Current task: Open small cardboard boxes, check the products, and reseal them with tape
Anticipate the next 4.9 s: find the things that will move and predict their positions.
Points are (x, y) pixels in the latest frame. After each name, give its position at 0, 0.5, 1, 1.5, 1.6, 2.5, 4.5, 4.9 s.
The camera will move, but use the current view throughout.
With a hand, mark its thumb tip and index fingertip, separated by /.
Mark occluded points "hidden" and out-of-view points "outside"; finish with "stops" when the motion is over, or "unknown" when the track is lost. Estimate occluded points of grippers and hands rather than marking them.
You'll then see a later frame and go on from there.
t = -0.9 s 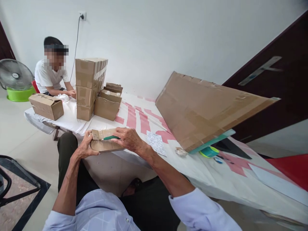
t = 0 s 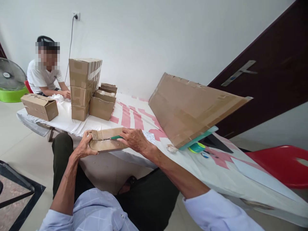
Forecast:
small cardboard box: (108, 140) (107, 140) (106, 140) (110, 141) (110, 140) (112, 139) (116, 136) (115, 134)
green utility knife: (115, 137) (113, 138) (106, 139) (137, 132) (141, 129) hidden (140, 142) (140, 142)
left hand: (99, 154)/(98, 138) (99, 154)/(99, 135) (99, 155)/(100, 139) (99, 154)/(100, 137) (99, 154)/(100, 136) (98, 153)/(100, 130) (99, 145)/(96, 124) (101, 146)/(96, 126)
right hand: (118, 139)/(121, 137) (115, 138)/(117, 138) (109, 141)/(112, 140) (133, 133)/(132, 132) (139, 131)/(137, 130) (121, 126)/(121, 129) unknown

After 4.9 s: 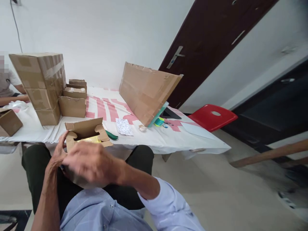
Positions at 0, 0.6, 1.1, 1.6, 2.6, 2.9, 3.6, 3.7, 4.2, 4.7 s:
small cardboard box: (87, 135) (82, 142) (78, 134) (78, 110) stops
yellow snack box: (91, 139) (86, 145) (93, 118) (91, 130) (83, 132) stops
left hand: (77, 151)/(69, 131) (80, 155)/(71, 133) (75, 138)/(66, 119) (68, 135)/(66, 128) (78, 143)/(75, 137) (80, 143)/(75, 140) (80, 143)/(75, 139) (80, 142)/(74, 139) (78, 142)/(74, 137) (78, 145)/(73, 136)
right hand: (70, 167)/(64, 167) (93, 146)/(88, 142) (100, 114)/(96, 107) (96, 122)/(94, 119) (92, 132)/(90, 123) (92, 134)/(89, 127) (91, 133)/(88, 127) (91, 133)/(88, 127) (91, 132)/(88, 123) (93, 134)/(91, 121)

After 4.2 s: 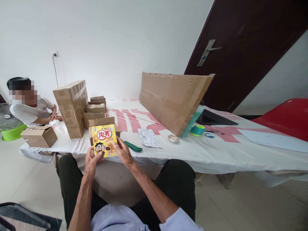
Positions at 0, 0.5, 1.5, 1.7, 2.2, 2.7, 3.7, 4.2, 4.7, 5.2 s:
small cardboard box: (101, 123) (101, 123) (101, 123) (101, 123) (101, 123) (104, 134) (97, 160) (95, 155) (108, 144) (101, 126)
yellow snack box: (104, 141) (105, 141) (106, 142) (107, 143) (127, 146) (143, 139) (101, 124) (95, 127) stops
left hand: (102, 151)/(97, 147) (101, 154)/(97, 146) (102, 153)/(98, 146) (102, 155)/(99, 147) (93, 146)/(85, 134) (97, 141)/(94, 141) (84, 181)/(86, 185) (89, 168)/(89, 170) (98, 151)/(99, 150) (102, 144)/(99, 140)
right hand: (113, 142)/(110, 134) (114, 144)/(112, 132) (114, 145)/(110, 136) (114, 148)/(111, 141) (133, 153)/(131, 149) (146, 147)/(147, 145) (106, 124)/(110, 120) (125, 144)/(120, 142) (126, 136)/(129, 141) (115, 123)/(116, 127)

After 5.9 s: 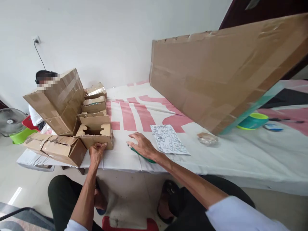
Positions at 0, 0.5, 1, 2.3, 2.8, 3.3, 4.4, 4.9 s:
small cardboard box: (95, 133) (96, 124) (96, 121) (96, 113) (100, 114) stops
green utility knife: (142, 155) (137, 148) (137, 148) (137, 148) (137, 147) (137, 148) (138, 147) (142, 148)
small taped cardboard box: (65, 150) (65, 150) (65, 150) (65, 150) (65, 150) (70, 148) (101, 152) (109, 152)
left hand: (105, 143)/(104, 149) (107, 130)/(106, 136) (108, 128)/(106, 134) (106, 120)/(104, 122) (105, 139)/(102, 121) (71, 156)/(79, 136) (92, 159)/(86, 140) unknown
right hand: (128, 142)/(127, 138) (137, 150)/(136, 146) (137, 150)/(137, 147) (137, 150)/(138, 149) (137, 149)/(138, 149) (137, 150)/(138, 149) (138, 148)/(138, 147) (139, 147)/(136, 144)

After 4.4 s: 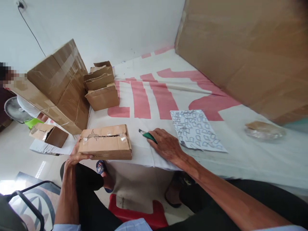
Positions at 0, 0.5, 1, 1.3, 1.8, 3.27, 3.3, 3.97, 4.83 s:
green utility knife: (148, 136) (154, 138) (160, 148) (160, 148) hidden hidden hidden hidden hidden
small taped cardboard box: (105, 142) (112, 145) (119, 149) (119, 155) (119, 159) (121, 158) (121, 158) (121, 161) (123, 162)
right hand: (149, 139)/(148, 137) (150, 138)/(146, 133) (152, 137)/(149, 132) (144, 142)/(142, 131) (152, 147)/(147, 134) (160, 149)/(154, 136) (160, 149)/(154, 136) (160, 152)/(155, 138) (155, 148)/(155, 135)

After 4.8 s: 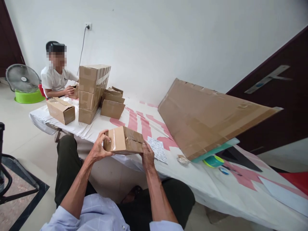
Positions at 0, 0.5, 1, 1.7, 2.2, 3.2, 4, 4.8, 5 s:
small taped cardboard box: (124, 141) (123, 141) (127, 146) (124, 142) (124, 142) (122, 143) (114, 142) (116, 145) (116, 144)
left hand: (114, 154)/(109, 142) (112, 147)/(109, 142) (112, 146)/(109, 147) (104, 138)/(103, 141) (111, 144)/(109, 139) (112, 156)/(112, 137) (101, 148)/(102, 140) (107, 154)/(106, 136) (108, 152)/(105, 136)

